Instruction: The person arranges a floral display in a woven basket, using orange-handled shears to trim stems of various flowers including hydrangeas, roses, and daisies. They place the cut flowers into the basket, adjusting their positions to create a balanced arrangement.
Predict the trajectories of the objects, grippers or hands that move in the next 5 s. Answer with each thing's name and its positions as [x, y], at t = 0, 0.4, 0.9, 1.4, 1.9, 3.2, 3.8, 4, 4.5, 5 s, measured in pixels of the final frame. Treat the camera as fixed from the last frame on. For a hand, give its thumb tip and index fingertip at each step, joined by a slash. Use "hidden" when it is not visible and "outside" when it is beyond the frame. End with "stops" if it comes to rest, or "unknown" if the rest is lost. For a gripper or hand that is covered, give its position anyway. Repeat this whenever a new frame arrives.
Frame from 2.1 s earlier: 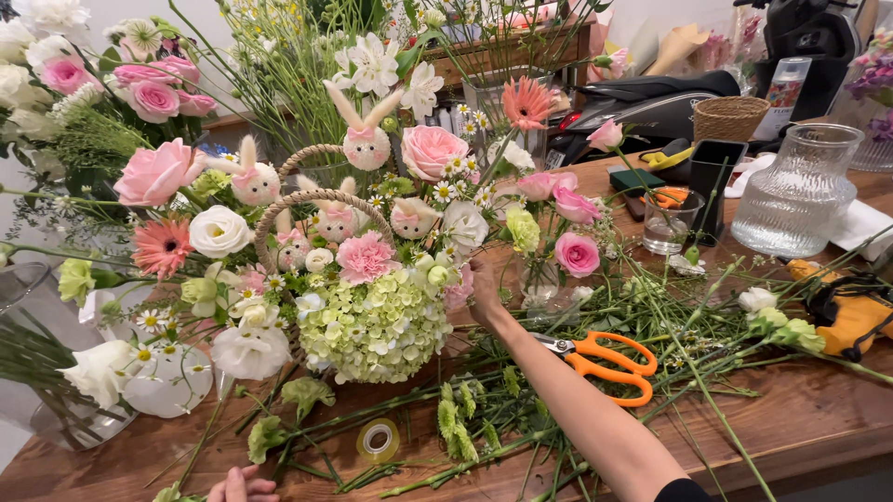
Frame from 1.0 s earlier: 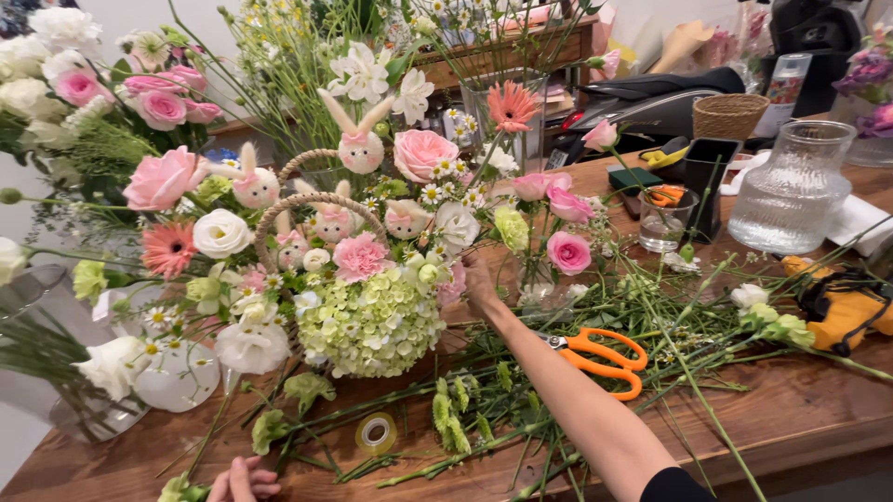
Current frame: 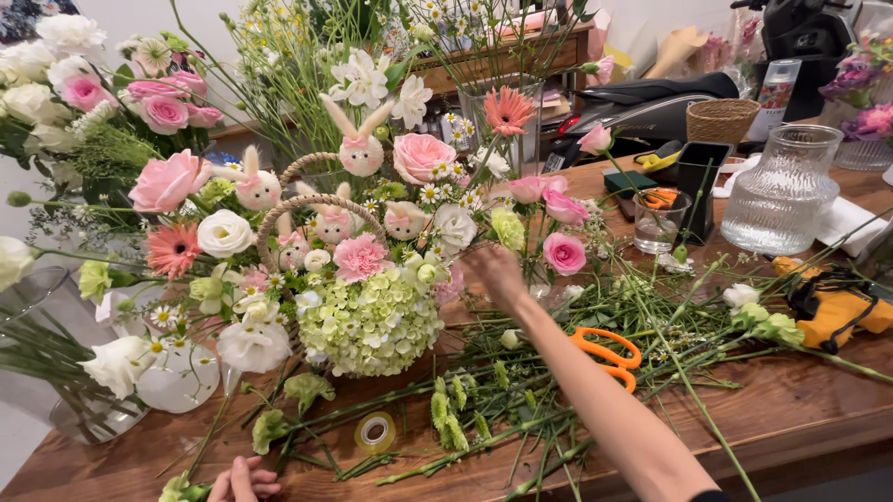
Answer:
orange-handled shears: [592, 351] [592, 351] [592, 351] [592, 351] [592, 351] [830, 376] [788, 327] [838, 339] outside [773, 367]
long green flower stem: [688, 382] [688, 382] [688, 382] [688, 382] [688, 382] [691, 402] [751, 384] [806, 414] outside outside
sprig of tiny white blossoms: hidden hidden hidden hidden hidden hidden [692, 137] [670, 185] [673, 293] [502, 406]
left hand: [238, 459]/[262, 461] [240, 457]/[261, 458] [241, 457]/[263, 460] [241, 456]/[262, 459] [343, 418]/[350, 417] [677, 318]/[674, 336] [761, 320]/[770, 314] [802, 347]/[804, 342] [842, 368]/[839, 348] [615, 385]/[610, 382]
right hand: [471, 254]/[463, 256] [503, 175]/[512, 137] [483, 173]/[472, 160] [517, 163]/[504, 142] [606, 366]/[585, 341] [803, 406]/[800, 370] [768, 344]/[771, 304] [787, 350]/[805, 323] [849, 407]/[860, 371] [771, 381]/[752, 367]

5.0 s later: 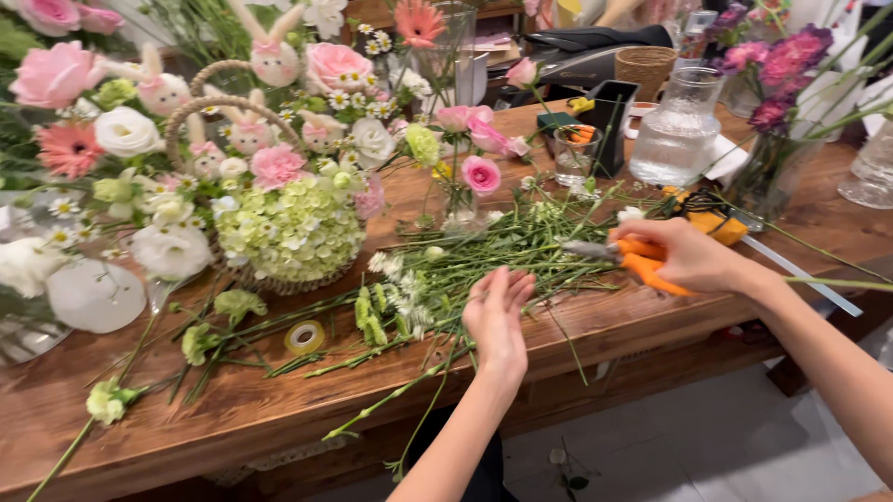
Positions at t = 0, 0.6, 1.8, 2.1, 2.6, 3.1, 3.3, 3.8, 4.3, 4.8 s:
orange-handled shears: [631, 259] [467, 277] [461, 280] [465, 285] stops
long green flower stem: [802, 280] [597, 266] [608, 275] stops
sprig of tiny white blossoms: [405, 293] [296, 326] stops
small daisy sprig: hidden hidden [422, 257] [381, 245] [444, 200] [400, 168] [388, 137] [391, 143] [386, 136] [388, 132]
left hand: [504, 275]/[502, 276] [377, 318]/[378, 306] [410, 288]/[417, 288] [421, 269]/[431, 266] [434, 260]/[439, 248] [237, 341]/[237, 327] [158, 396]/[160, 384] [182, 376]/[188, 366] [186, 400]/[191, 392] [187, 393]/[195, 389]
right hand: [622, 266]/[610, 256] [479, 292]/[449, 270] [456, 306]/[443, 270] [450, 281]/[446, 268] [425, 271]/[419, 265] [425, 189]/[427, 189] [397, 175]/[399, 171] [378, 183]/[380, 177] [375, 188]/[366, 177] [379, 189]/[366, 180]

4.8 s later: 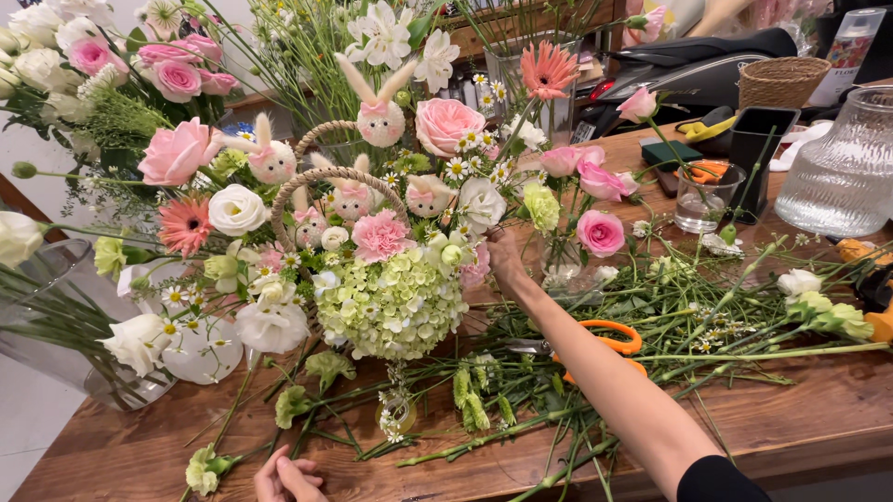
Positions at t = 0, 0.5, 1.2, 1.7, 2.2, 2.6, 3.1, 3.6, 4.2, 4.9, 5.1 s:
orange-handled shears: [586, 349] [586, 349] [586, 349] [586, 349] [586, 349] [586, 349] [580, 358] [655, 338] [760, 371] [715, 366] [721, 377]
left hand: [280, 459]/[287, 452] [283, 459]/[289, 453] [285, 468]/[291, 457] [282, 465]/[290, 452] [286, 461]/[293, 451] [287, 460]/[297, 449] [400, 430]/[416, 423] [564, 404]/[562, 383] [564, 355]/[571, 344] [525, 375]/[534, 374] [517, 379]/[523, 372]
right hand: [481, 240]/[466, 229] [479, 234]/[483, 248] [485, 241]/[481, 253] [487, 240]/[480, 247] [485, 237]/[479, 249] [495, 267]/[489, 259] [603, 385]/[572, 337] [672, 364]/[638, 317] [774, 400]/[757, 362] [737, 398]/[714, 358] [736, 407]/[715, 363]

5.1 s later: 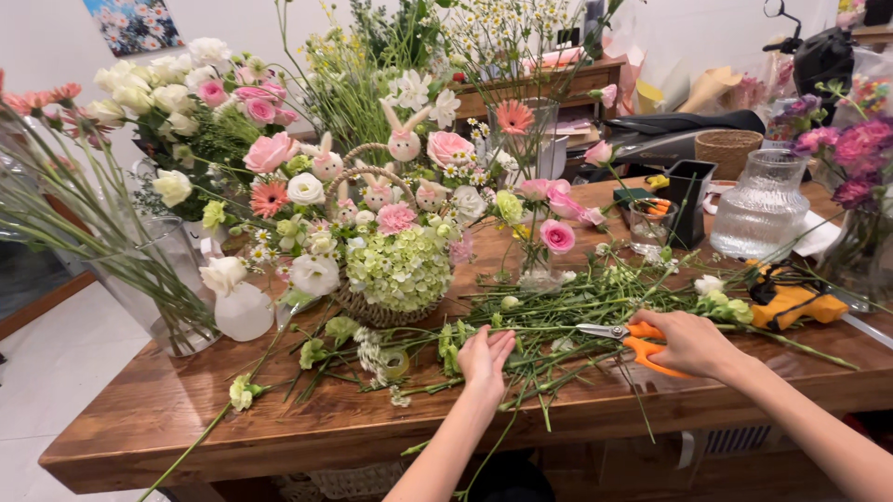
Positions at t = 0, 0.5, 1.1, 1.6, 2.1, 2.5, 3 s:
orange-handled shears: [636, 340] [629, 360] [631, 362] [637, 354] [631, 349] [618, 314] [589, 325]
left hand: [487, 334]/[492, 333] [489, 339]/[478, 340] [482, 324]/[468, 322] [496, 303]/[499, 294] [446, 252]/[457, 256] [382, 234]/[394, 234] [349, 217]/[356, 208]
right hand: [643, 357]/[631, 329] [635, 379]/[621, 351] [631, 383]/[618, 353] [642, 381]/[621, 364] [636, 363]/[618, 364] [611, 338]/[601, 334] [580, 329]/[586, 311]

